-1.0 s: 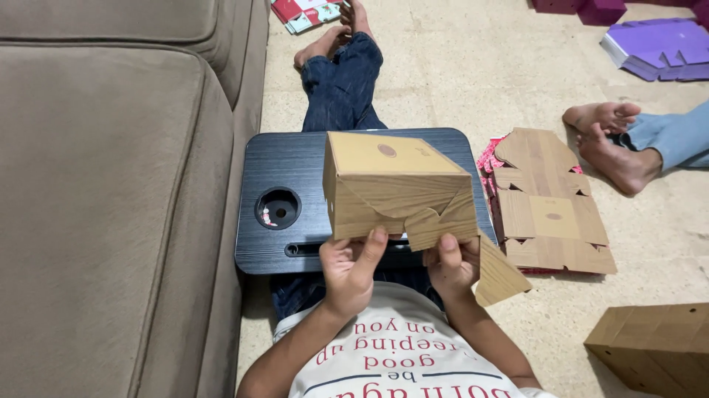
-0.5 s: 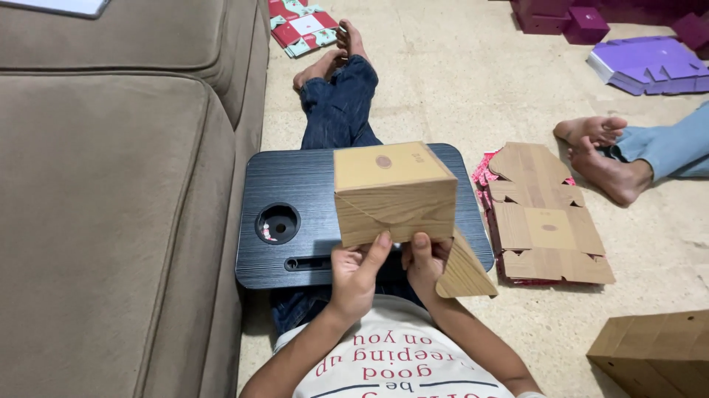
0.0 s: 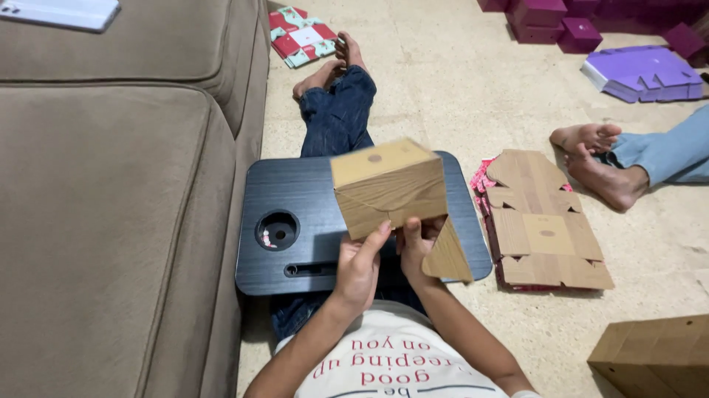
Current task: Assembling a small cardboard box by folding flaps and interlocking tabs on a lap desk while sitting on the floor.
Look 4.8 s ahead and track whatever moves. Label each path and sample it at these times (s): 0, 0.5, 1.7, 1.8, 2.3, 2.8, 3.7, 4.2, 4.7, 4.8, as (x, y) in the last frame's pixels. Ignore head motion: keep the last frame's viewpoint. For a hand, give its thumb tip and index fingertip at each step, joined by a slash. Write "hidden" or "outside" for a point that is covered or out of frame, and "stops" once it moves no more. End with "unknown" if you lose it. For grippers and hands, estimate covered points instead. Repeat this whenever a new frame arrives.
small wood-grain cardboard box: (392, 191) (437, 177) (389, 188) (388, 189) (423, 189) (420, 186) (376, 192) (370, 192) (375, 197) (375, 197)
left hand: (388, 221)/(389, 203) (380, 255)/(351, 239) (371, 196)/(338, 183) (372, 201)/(341, 188) (416, 215)/(420, 189) (416, 182)/(413, 180) (366, 207)/(360, 203) (388, 239)/(380, 237) (333, 183)/(327, 174) (343, 189)/(333, 175)
right hand: (410, 221)/(416, 226) (469, 180)/(465, 192) (403, 249)/(397, 234) (409, 244)/(401, 231) (435, 243)/(420, 236) (429, 232)/(424, 227) (387, 198)/(385, 184) (390, 217)/(389, 220) (413, 181)/(422, 180) (406, 187)/(418, 184)

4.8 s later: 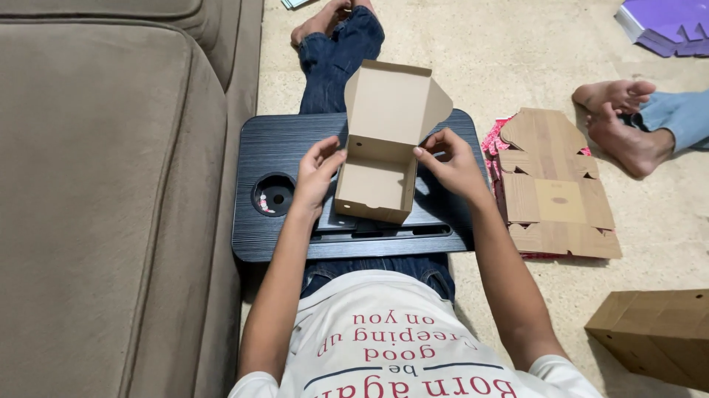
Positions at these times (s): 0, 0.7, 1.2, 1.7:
small wood-grain cardboard box: (380, 161) (382, 162) (385, 173) (385, 184)
left hand: (347, 153)/(336, 136) (320, 77)/(331, 81) (346, 158)/(348, 123) (344, 171)/(350, 145)
right hand: (414, 152)/(428, 148) (444, 69)/(411, 94) (429, 157)/(426, 128) (430, 172)/(422, 151)

